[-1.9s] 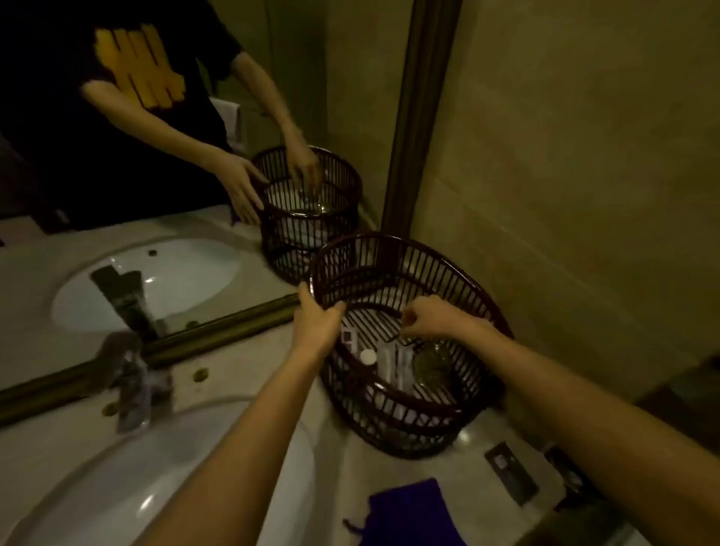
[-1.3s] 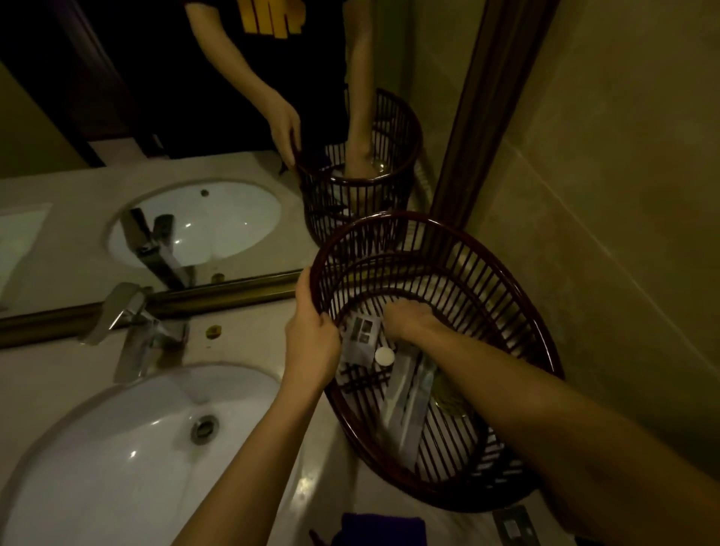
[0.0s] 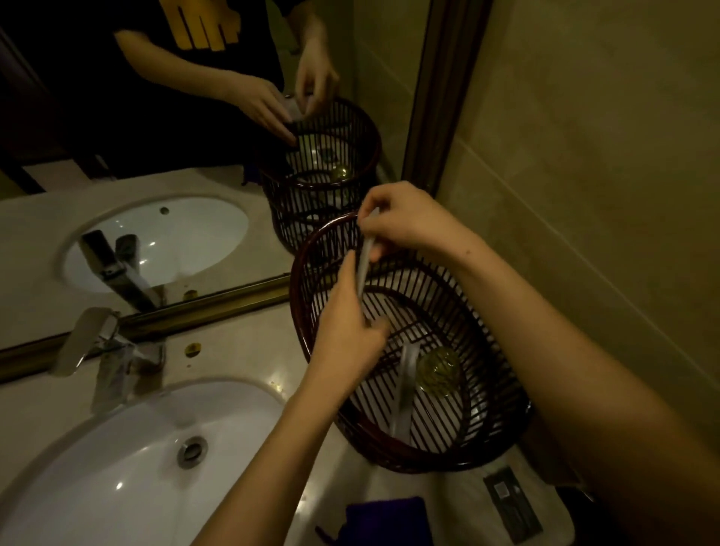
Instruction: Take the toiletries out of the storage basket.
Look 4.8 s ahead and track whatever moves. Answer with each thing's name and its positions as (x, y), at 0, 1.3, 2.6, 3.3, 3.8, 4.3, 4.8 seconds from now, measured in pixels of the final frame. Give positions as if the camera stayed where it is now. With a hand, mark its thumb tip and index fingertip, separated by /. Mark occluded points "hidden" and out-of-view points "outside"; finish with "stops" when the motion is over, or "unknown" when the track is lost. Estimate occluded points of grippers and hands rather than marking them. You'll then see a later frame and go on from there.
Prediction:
long wrapped comb packet: (364, 266) (318, 347) (312, 332) hidden hidden hidden hidden
small square white sachet: hidden (319, 283) (321, 341) (330, 346) (334, 344) (336, 340) (335, 337)
long wrapped toothbrush packet: (405, 390) (405, 390) (404, 340) (309, 349) stops
small round white soap: (369, 350) (369, 350) (369, 350) (369, 350) (369, 350) (369, 350) (348, 345)
left hand: (390, 309)/(355, 242) (286, 292)/(322, 280) (314, 312)/(324, 302) (336, 326)/(332, 293) (334, 334)/(320, 294) (331, 321)/(320, 291) (296, 301)/(329, 295)
right hand: (358, 222)/(356, 222) (325, 262)/(326, 255) (386, 282)/(382, 282) (313, 268)/(307, 267) (367, 355)/(371, 340) (406, 356)/(412, 328) (360, 353)/(356, 351)

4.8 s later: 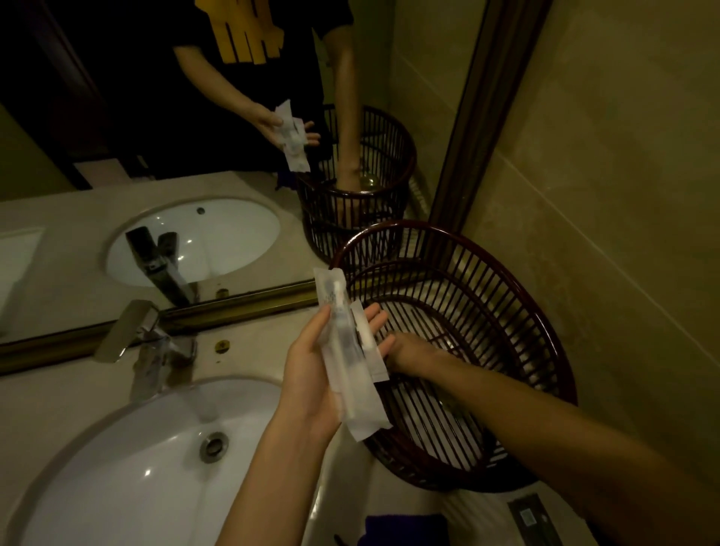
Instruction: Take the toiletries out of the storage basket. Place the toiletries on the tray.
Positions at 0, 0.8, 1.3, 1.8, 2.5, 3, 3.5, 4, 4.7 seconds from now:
small square white sachet: (370, 344) (375, 365) (371, 346) (371, 343) (260, 365) outside outside outside outside
long wrapped toothbrush packet: (350, 353) (349, 361) (353, 357) (352, 357) (230, 390) outside outside outside outside
small round white soap: (377, 354) (335, 342) (344, 343) (343, 343) (218, 374) outside outside outside outside
yellow translucent cup: (461, 390) (461, 390) (461, 390) (446, 387) (353, 308) outside outside outside outside
left hand: (335, 306)/(366, 302) (333, 308)/(364, 302) (357, 325)/(355, 303) (354, 324)/(349, 302) (230, 359)/(250, 323) outside outside outside outside
right hand: (386, 362)/(381, 359) (334, 334)/(345, 324) (456, 390)/(462, 372) (435, 381)/(427, 347) (355, 303)/(343, 265) outside outside outside outside

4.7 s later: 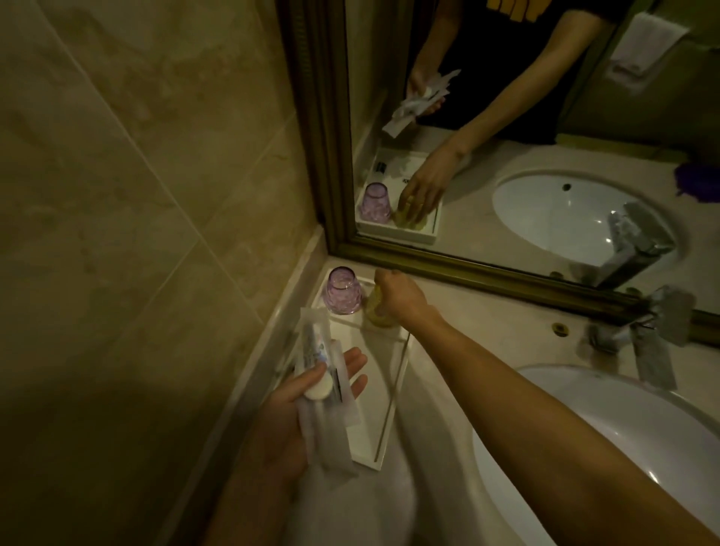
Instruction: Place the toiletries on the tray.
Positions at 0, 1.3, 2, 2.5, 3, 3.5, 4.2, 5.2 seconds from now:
long wrapped comb packet: hidden hidden (317, 403) (286, 396) (309, 397) (283, 409) (354, 390) hidden
small square white sachet: (343, 385) (296, 381) (317, 388) (299, 403) (337, 401) (378, 358) hidden (375, 356)
long wrapped toothbrush packet: (324, 392) (315, 374) (340, 376) (320, 359) (319, 367) (317, 375) stops
small round white soap: (318, 385) (360, 438) stops
left hand: (327, 367)/(348, 363) (302, 347)/(329, 342) (314, 362)/(333, 357) (291, 383)/(306, 367) (317, 381)/(331, 366) (293, 401)/(310, 379) (329, 402)/(343, 393) (342, 431)/(339, 398)
right hand: (378, 310)/(379, 279) (356, 443)/(364, 441) (362, 397)/(351, 413) (321, 402)/(322, 411) (346, 405)/(347, 422) (391, 372)/(389, 380) (362, 345)/(367, 355) (334, 386)/(327, 356)

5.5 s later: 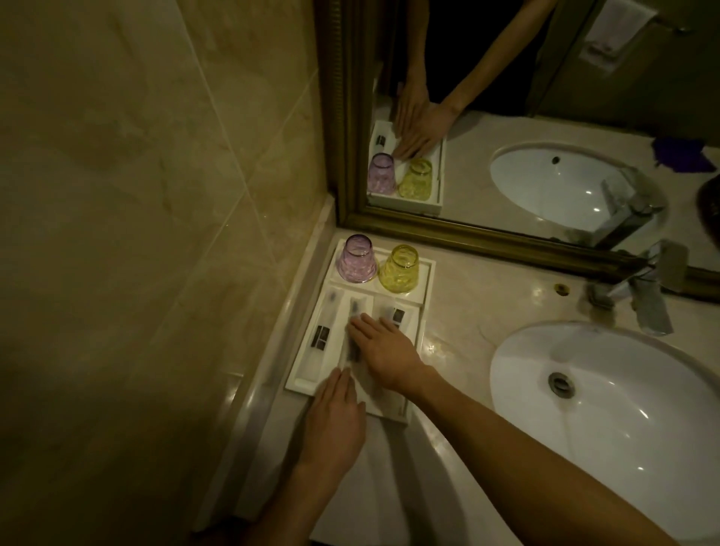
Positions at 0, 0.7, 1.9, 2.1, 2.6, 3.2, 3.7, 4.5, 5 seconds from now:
left hand: (360, 404)/(347, 372) (362, 396)/(353, 362) (332, 382)/(330, 359) (366, 404)/(361, 368) (369, 425)/(362, 396) (376, 377)/(368, 356) (375, 376)/(369, 358) (369, 384)/(362, 378) (364, 397)/(344, 365)
right hand: (366, 346)/(350, 317) (366, 329)/(357, 300) (362, 320)/(366, 297) (374, 326)/(367, 318) (414, 320)/(403, 304) (407, 338)/(389, 321) (406, 332)/(393, 324) (375, 336)/(383, 332) (384, 340)/(373, 324)

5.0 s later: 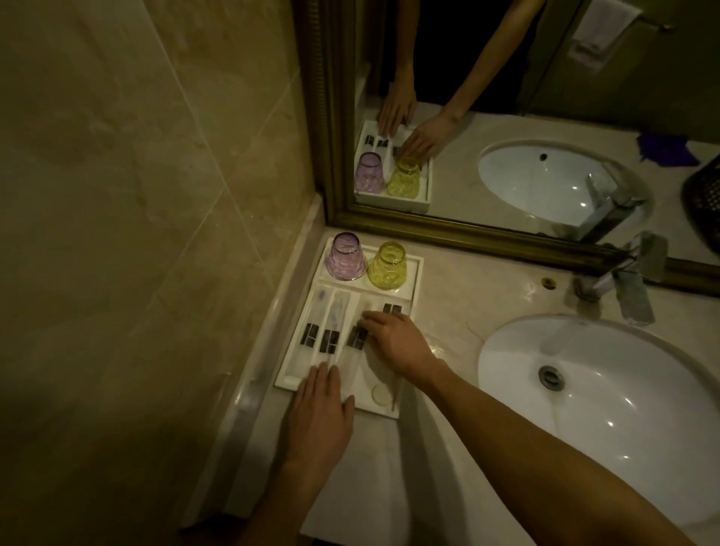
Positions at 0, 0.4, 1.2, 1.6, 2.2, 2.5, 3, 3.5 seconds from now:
left hand: (352, 391)/(333, 361) (350, 396)/(335, 366) (371, 418)/(367, 385) (389, 421)/(383, 391) (367, 411)/(360, 381) (351, 399)/(345, 371) (346, 395)/(341, 366) (346, 391)/(339, 370)
right hand: (373, 336)/(362, 321) (375, 335)/(362, 322) (414, 336)/(399, 304) (415, 331)/(398, 303) (412, 345)/(392, 324) (401, 338)/(375, 315) (385, 352)/(360, 324) (384, 353)/(360, 325)

